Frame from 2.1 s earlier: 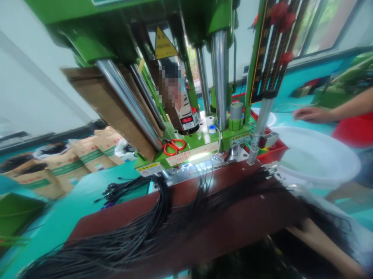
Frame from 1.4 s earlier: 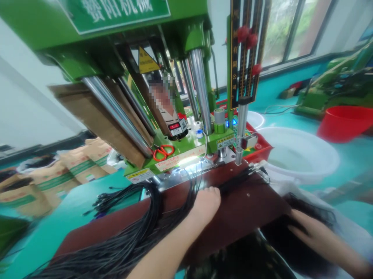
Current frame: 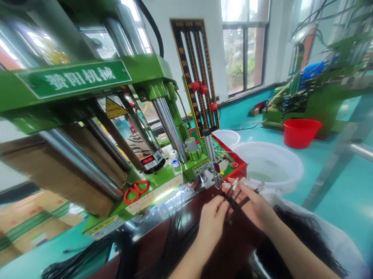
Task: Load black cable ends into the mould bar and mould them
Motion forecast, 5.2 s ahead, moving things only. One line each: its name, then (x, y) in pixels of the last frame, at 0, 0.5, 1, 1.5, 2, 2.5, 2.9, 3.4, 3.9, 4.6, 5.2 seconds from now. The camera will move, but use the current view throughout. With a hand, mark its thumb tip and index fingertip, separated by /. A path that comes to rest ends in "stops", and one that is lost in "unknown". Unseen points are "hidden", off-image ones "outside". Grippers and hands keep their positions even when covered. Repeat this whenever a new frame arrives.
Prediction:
metal mould bar: hidden hidden hidden hidden hidden hidden hidden (190, 190) (198, 206) (214, 211) (216, 210)
bunch of black cables with metal ends: (233, 201) (249, 207) (261, 214) (263, 218) (257, 218) (260, 255) (244, 267) (205, 259) (195, 267) (214, 254) (198, 250)
left hand: (227, 202)/(230, 212) (246, 200)/(250, 208) (260, 219)/(268, 225) (253, 214)/(256, 225) (227, 204)/(228, 207) (267, 254)/(273, 257) (239, 237)/(252, 250) (205, 231)/(209, 237) (194, 237)/(199, 248) (222, 230)/(219, 238) (201, 225)/(206, 236)
right hand: (240, 182)/(230, 179) (252, 191)/(240, 180) (259, 200)/(250, 197) (266, 198)/(253, 198) (260, 198)/(249, 198) (246, 234)/(238, 242) (223, 225)/(208, 218) (198, 195)/(192, 192) (208, 209)/(207, 210) (223, 218)/(218, 216) (223, 220)/(220, 214)

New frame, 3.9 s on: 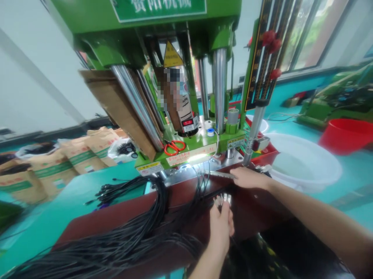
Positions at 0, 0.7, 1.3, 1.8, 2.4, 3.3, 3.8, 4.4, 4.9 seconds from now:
metal mould bar: (226, 176) (245, 184) (247, 184) (238, 184) (238, 187) (237, 188) (235, 195) (235, 192) (235, 191)
bunch of black cables with metal ends: (224, 219) (242, 215) (229, 208) (241, 215) (239, 218) (236, 218) (235, 222) (238, 220) (238, 219)
left hand: (228, 198)/(227, 207) (254, 200)/(246, 206) (234, 190)/(235, 201) (251, 198)/(244, 206) (247, 195)/(241, 204) unknown
right hand: (236, 181)/(235, 182) (256, 191)/(246, 189) (257, 192)/(248, 188) (253, 198)/(244, 191) (253, 197)/(243, 191) (252, 198)/(242, 193) (250, 204)/(239, 195) (251, 201)/(242, 195) (251, 201)/(242, 195)

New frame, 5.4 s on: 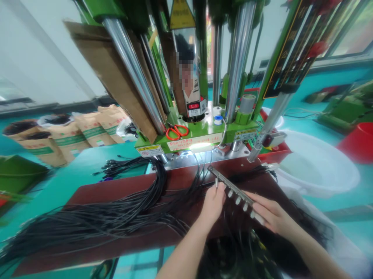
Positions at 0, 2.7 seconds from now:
metal mould bar: (233, 189) (211, 167)
bunch of black cables with metal ends: (231, 217) (213, 189)
left hand: (222, 182)/(222, 197) (194, 175)/(195, 176)
right hand: (251, 202)/(241, 192) (224, 165)/(218, 165)

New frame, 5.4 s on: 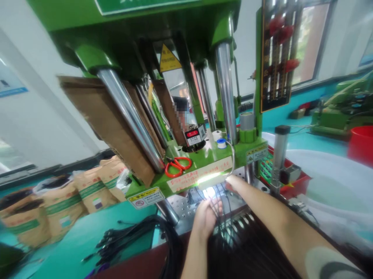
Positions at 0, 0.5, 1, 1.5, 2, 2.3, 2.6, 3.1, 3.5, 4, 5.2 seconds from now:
metal mould bar: (240, 217) (240, 217) (240, 217) (240, 217) (240, 217) (240, 217) (240, 217) (240, 217) (240, 217) (240, 217) (226, 196)
metal mould bar: hidden hidden hidden (213, 203) (209, 220) (211, 220) (213, 218) (211, 213) (214, 215) stops
bunch of black cables with metal ends: (245, 240) (245, 240) (245, 240) (245, 240) (245, 240) (245, 240) (245, 240) (245, 240) (245, 240) (245, 240) (244, 223)
bunch of black cables with moulded plugs: (218, 209) (216, 208) (239, 219) (238, 247) (232, 265) (233, 264) (235, 262) (231, 263) outside (117, 252) (125, 249)
left hand: (212, 197)/(212, 195) (208, 194)/(212, 191) (229, 198)/(240, 198) (239, 234)/(248, 247) (223, 235)/(238, 248) (236, 245)/(241, 242) (242, 253)/(243, 243) (237, 256)/(245, 268) (158, 258)/(156, 265) (107, 240)/(102, 251) (260, 255)/(256, 253)

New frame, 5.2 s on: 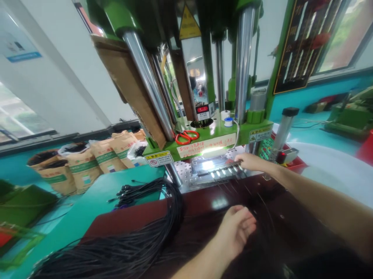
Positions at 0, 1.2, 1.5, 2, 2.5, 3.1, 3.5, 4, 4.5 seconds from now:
bunch of black cables with metal ends: (237, 191) (221, 175) (223, 176) (223, 177) (221, 177) (220, 178) stops
left hand: (246, 209)/(243, 209) (219, 167)/(222, 168) (219, 167)/(221, 169) (210, 165)/(211, 166) (201, 168)/(201, 164) (207, 165)/(207, 163) (205, 163)/(206, 162) (209, 163)/(210, 164) (209, 161)/(208, 158)

